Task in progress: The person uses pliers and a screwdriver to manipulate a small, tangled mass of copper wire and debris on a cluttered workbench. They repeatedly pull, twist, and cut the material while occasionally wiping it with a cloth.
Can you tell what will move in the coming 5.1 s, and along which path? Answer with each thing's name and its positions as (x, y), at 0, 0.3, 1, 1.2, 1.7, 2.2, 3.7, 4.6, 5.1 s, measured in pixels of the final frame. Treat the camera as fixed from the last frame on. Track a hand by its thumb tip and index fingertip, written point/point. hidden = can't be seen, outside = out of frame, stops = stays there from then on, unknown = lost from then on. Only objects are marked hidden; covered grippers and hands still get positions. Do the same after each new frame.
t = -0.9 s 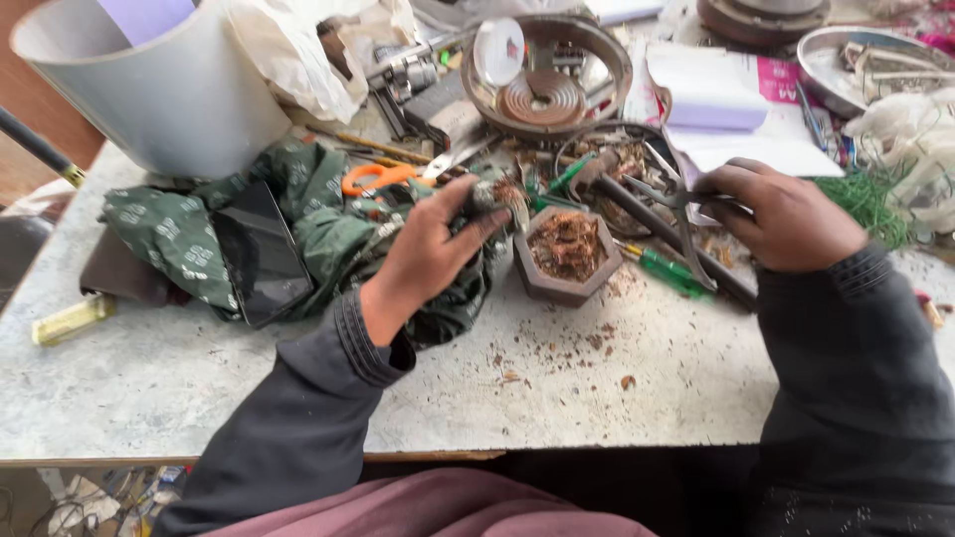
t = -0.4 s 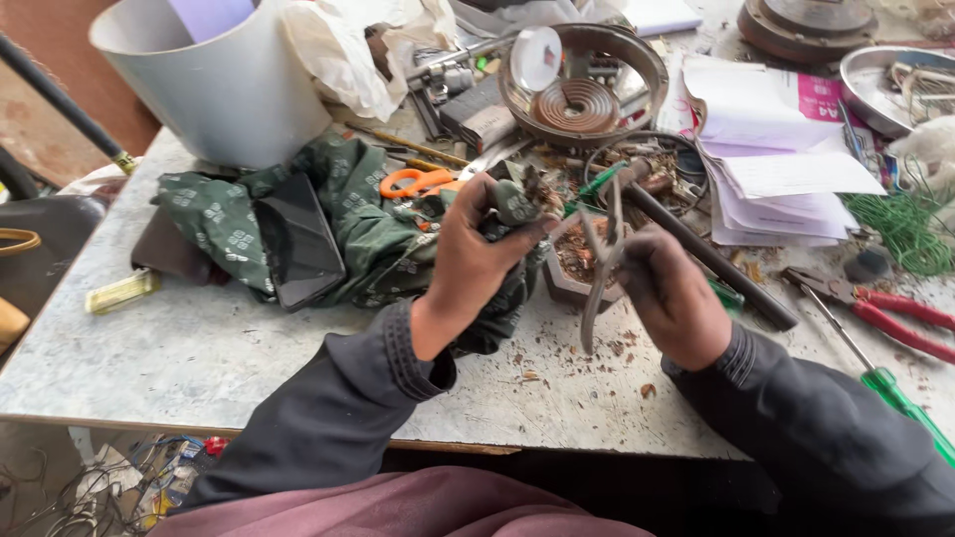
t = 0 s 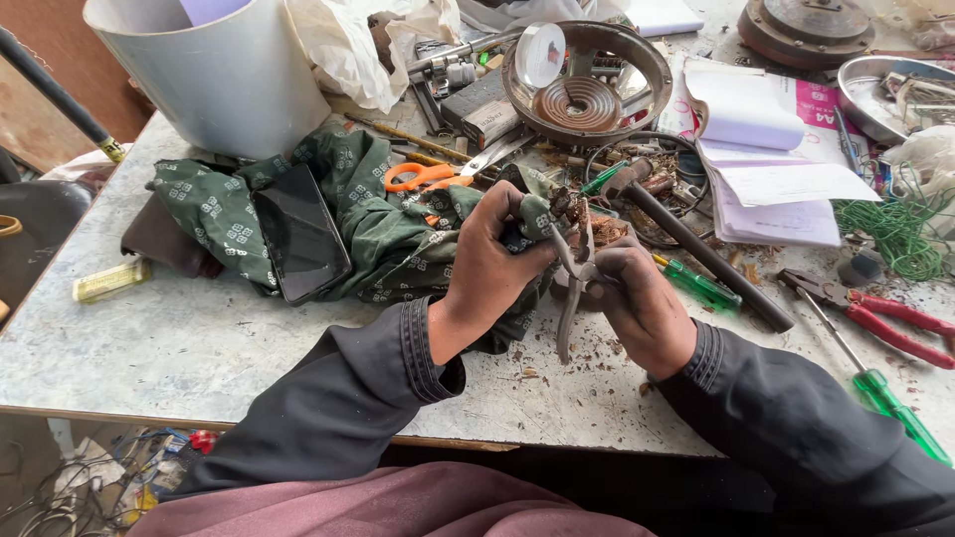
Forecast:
grey metal pliers: (577, 272) (583, 270) (604, 232) (603, 227) (614, 238) (611, 240) (608, 261) (626, 235) (607, 230)
small copper wire coil piece: (558, 204) (565, 209) (567, 209) (566, 206) (574, 217) (573, 218) (574, 223) (574, 212) (555, 202)
green patterned cloth: (380, 227) (379, 226) (380, 228) (379, 226) (405, 224) (403, 222) (386, 223) (394, 229) (402, 239)
left hand: (559, 244)/(530, 226) (569, 250)/(539, 229) (590, 256)/(543, 237) (590, 254)/(557, 229) (594, 242)/(593, 221) (592, 246)/(588, 225) (582, 269)/(576, 229) (591, 255)/(575, 227) (592, 253)/(574, 226)
right hand: (598, 288)/(592, 269) (565, 347)/(596, 265) (606, 269)/(612, 215) (613, 260)/(616, 201) (621, 272)/(626, 227) (612, 280)/(622, 235) (602, 309)/(634, 249) (639, 266)/(649, 227) (631, 263)/(627, 217)

